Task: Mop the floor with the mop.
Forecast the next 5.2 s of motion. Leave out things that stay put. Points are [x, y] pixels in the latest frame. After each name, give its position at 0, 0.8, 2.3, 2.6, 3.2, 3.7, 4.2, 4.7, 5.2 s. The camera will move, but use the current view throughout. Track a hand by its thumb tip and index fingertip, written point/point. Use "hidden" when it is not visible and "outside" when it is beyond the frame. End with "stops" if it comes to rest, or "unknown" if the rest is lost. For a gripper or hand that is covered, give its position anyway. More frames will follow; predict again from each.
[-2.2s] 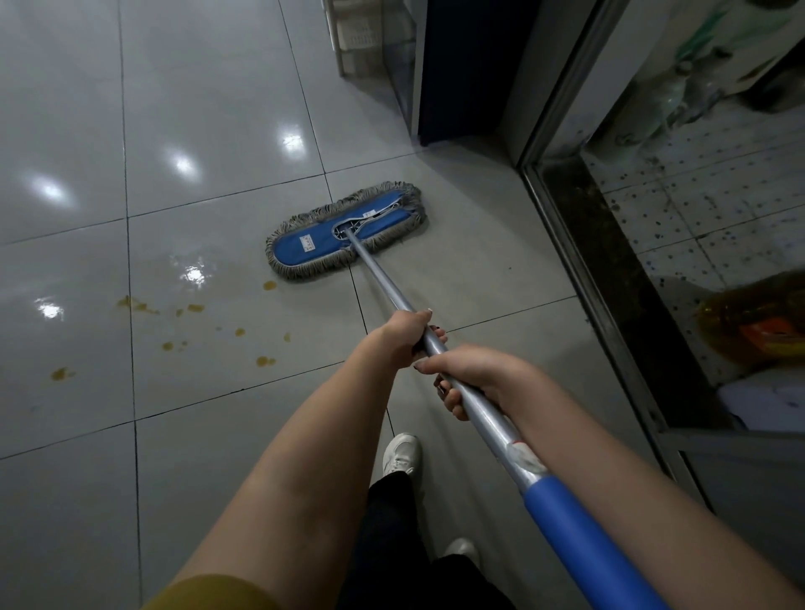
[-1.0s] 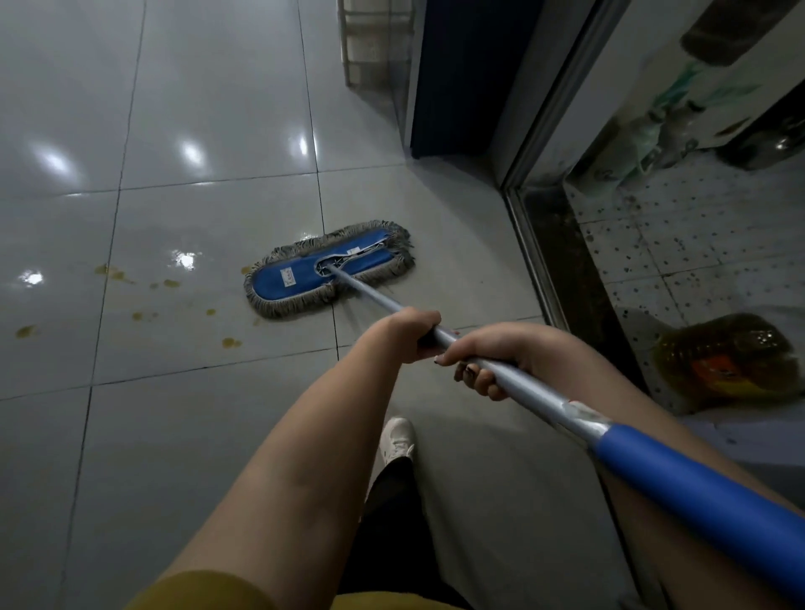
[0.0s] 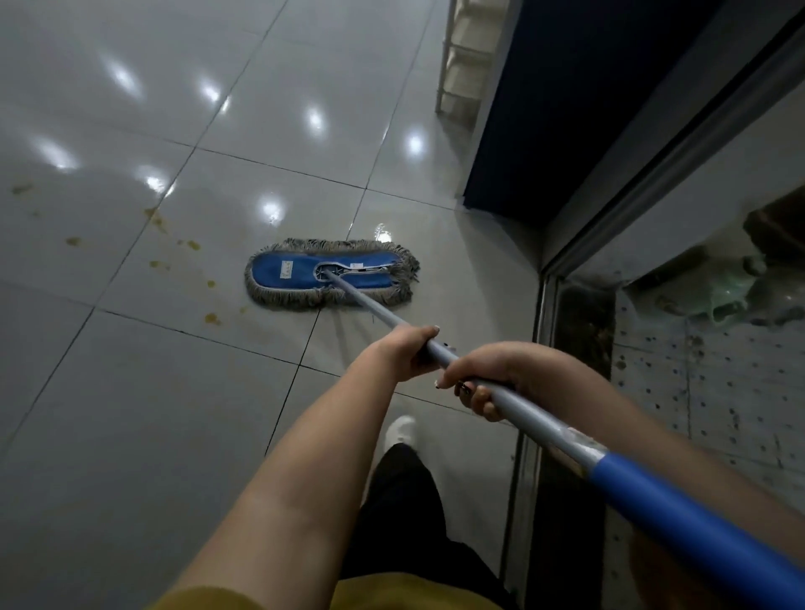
blue flat mop with metal handle: [384, 313] [472, 247] [368, 334] [289, 315] [169, 187] [47, 141] outside outside [59, 143]
left hand: [441, 333]/[439, 340] [490, 246]/[489, 249] [396, 314]/[400, 320] [327, 300]/[333, 307] [218, 191]/[230, 195] [104, 143]/[125, 154] outside/[2, 141] [23, 143]/[13, 138] [123, 159]/[118, 155]
right hand: [443, 390]/[463, 388] [566, 270]/[602, 257] [451, 372]/[473, 368] [350, 354]/[364, 354] [221, 202]/[229, 195] [91, 145]/[95, 140] outside outside [109, 154]/[108, 136]

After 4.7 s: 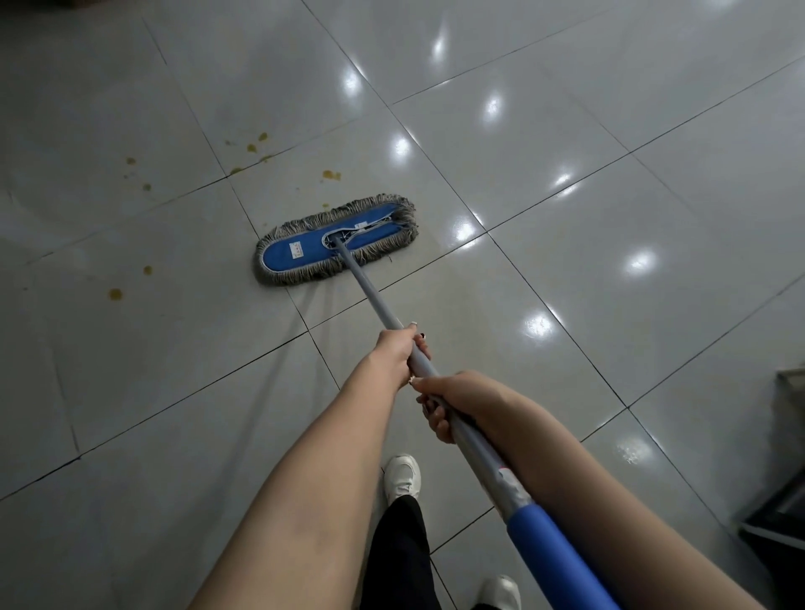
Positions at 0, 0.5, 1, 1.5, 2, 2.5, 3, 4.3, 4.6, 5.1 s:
blue flat mop with metal handle: [384, 312] [490, 488] outside outside outside outside outside outside outside outside
left hand: [415, 328]/[417, 337] [513, 469]/[522, 488] outside outside outside outside outside [40, 393]/[49, 403] outside outside
right hand: [410, 388]/[426, 401] outside outside outside outside outside outside outside outside outside

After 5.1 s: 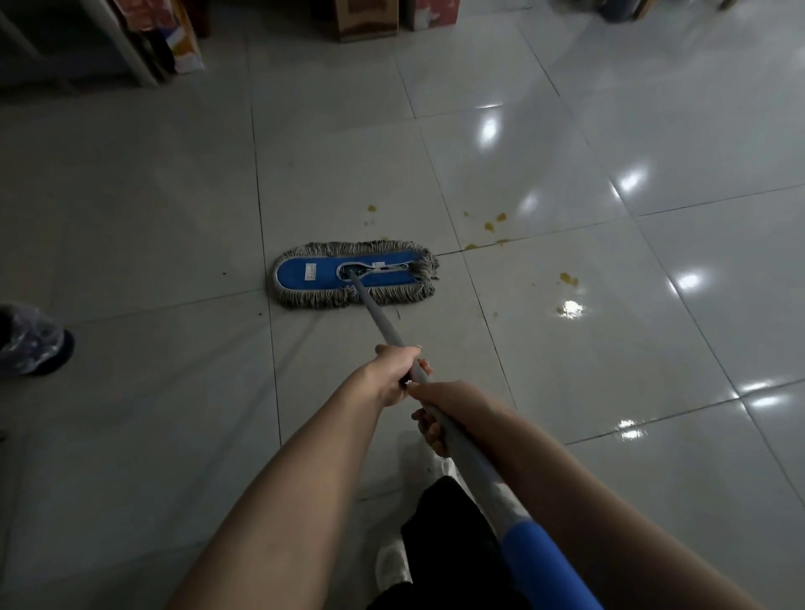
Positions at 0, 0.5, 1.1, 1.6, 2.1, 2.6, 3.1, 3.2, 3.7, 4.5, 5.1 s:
blue flat mop with metal handle: [387, 330] [377, 206] [353, 141] [411, 179] [525, 250] [609, 374] outside outside outside outside outside
left hand: [418, 350]/[412, 354] [405, 231]/[400, 241] [385, 172]/[381, 178] [433, 198]/[432, 213] [549, 266]/[557, 274] [623, 382]/[638, 397] outside outside outside outside outside
right hand: [406, 384]/[420, 415] [392, 235]/[404, 248] [368, 158]/[377, 160] [436, 207]/[451, 213] [577, 288]/[610, 303] [683, 442]/[730, 475] outside outside outside outside outside

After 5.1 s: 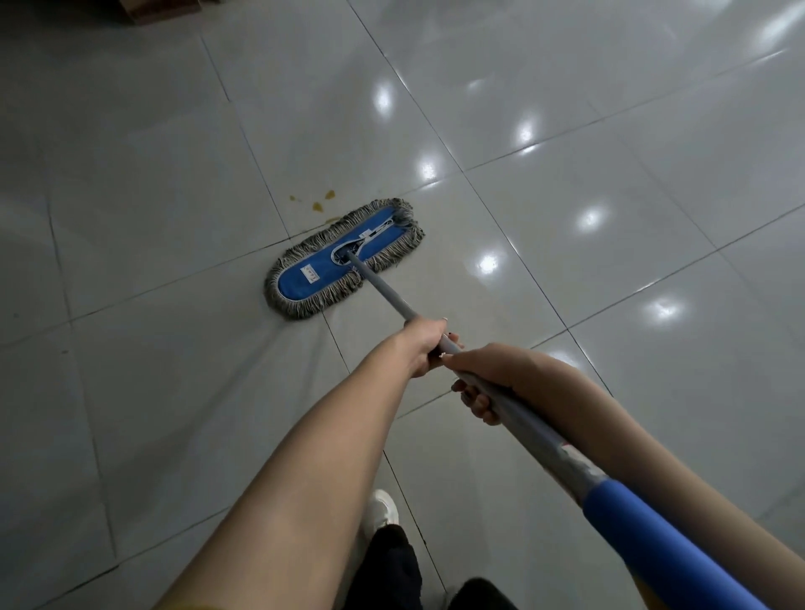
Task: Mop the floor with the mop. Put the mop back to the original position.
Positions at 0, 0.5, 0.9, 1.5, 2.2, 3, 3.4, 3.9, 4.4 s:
blue flat mop with metal handle: [399, 304] [352, 164] [321, 90] [303, 74] [395, 175] [371, 134] [317, 79] [260, 14] outside
left hand: [443, 321]/[445, 328] [392, 190]/[393, 192] [356, 118]/[356, 120] [344, 109]/[344, 114] [429, 203]/[433, 206] [422, 160]/[424, 168] [367, 113]/[370, 119] [315, 34]/[321, 44] outside
right hand: [443, 359]/[463, 385] [379, 195]/[394, 208] [338, 114]/[350, 124] [324, 91]/[331, 94] [433, 204]/[454, 215] [414, 135]/[434, 155] [347, 74]/[360, 90] outside outside

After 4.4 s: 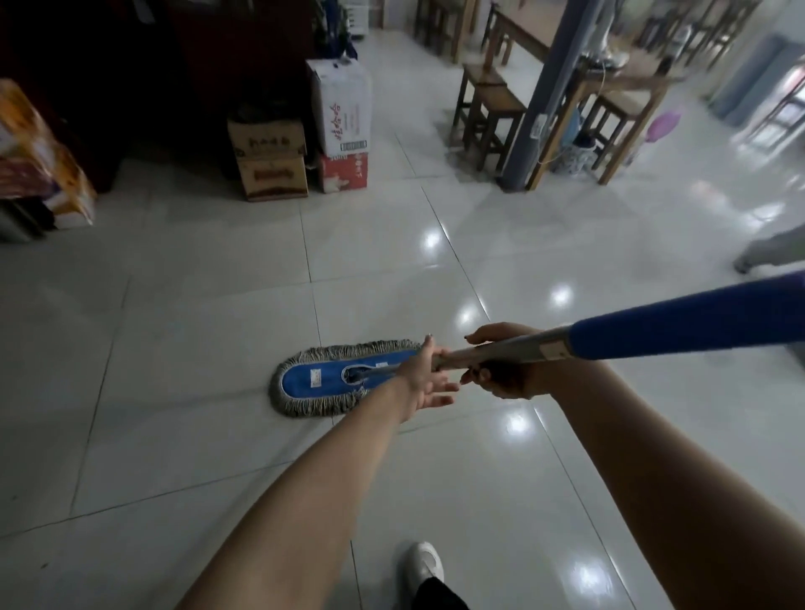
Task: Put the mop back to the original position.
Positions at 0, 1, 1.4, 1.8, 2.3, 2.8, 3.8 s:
blue flat mop with metal handle: [405, 367] [405, 214] [369, 179] [357, 162] [354, 139] [349, 131] [284, 58]
left hand: [432, 338]/[454, 354] [415, 216]/[407, 203] [385, 162]/[378, 172] [372, 139]/[369, 157] [362, 104]/[378, 141] [356, 100]/[361, 140] [252, 1]/[279, 32]
right hand: [463, 349]/[467, 369] [434, 132]/[410, 156] [371, 103]/[375, 112] [358, 80]/[351, 96] [361, 35]/[334, 83] [347, 23]/[328, 72] outside

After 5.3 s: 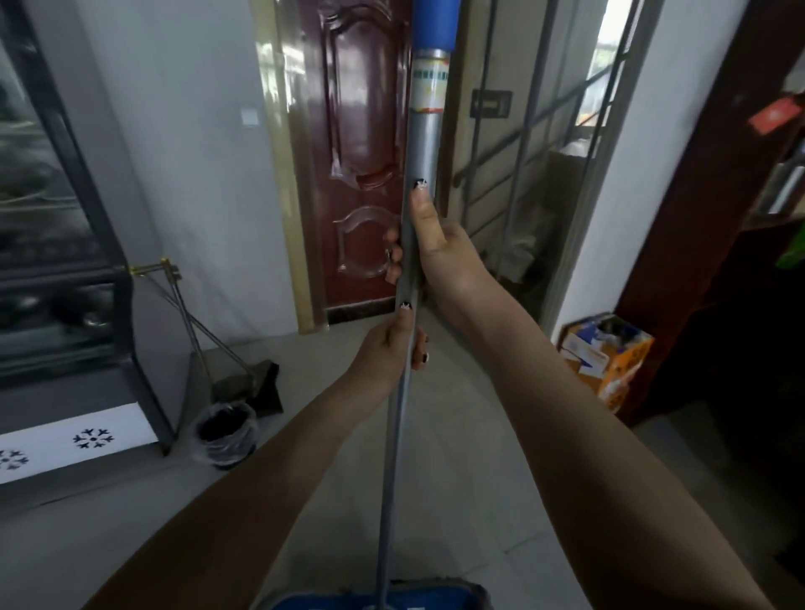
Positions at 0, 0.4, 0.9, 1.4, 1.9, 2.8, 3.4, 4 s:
blue flat mop with metal handle: [400, 384] [346, 289] [321, 234] [317, 195] [305, 174] [268, 161] [235, 175] [210, 185]
left hand: [403, 300]/[421, 347] [347, 243]/[362, 271] [328, 202]/[337, 225] [320, 170]/[329, 192] [305, 152]/[314, 170] [263, 152]/[270, 159] [227, 168]/[237, 175] [199, 173]/[213, 187]
right hand: [409, 182]/[387, 244] [337, 152]/[328, 193] [316, 135]/[308, 165] [314, 127]/[310, 148] [298, 114]/[295, 132] [255, 116]/[255, 130] [221, 138]/[221, 148] [193, 153]/[194, 163]

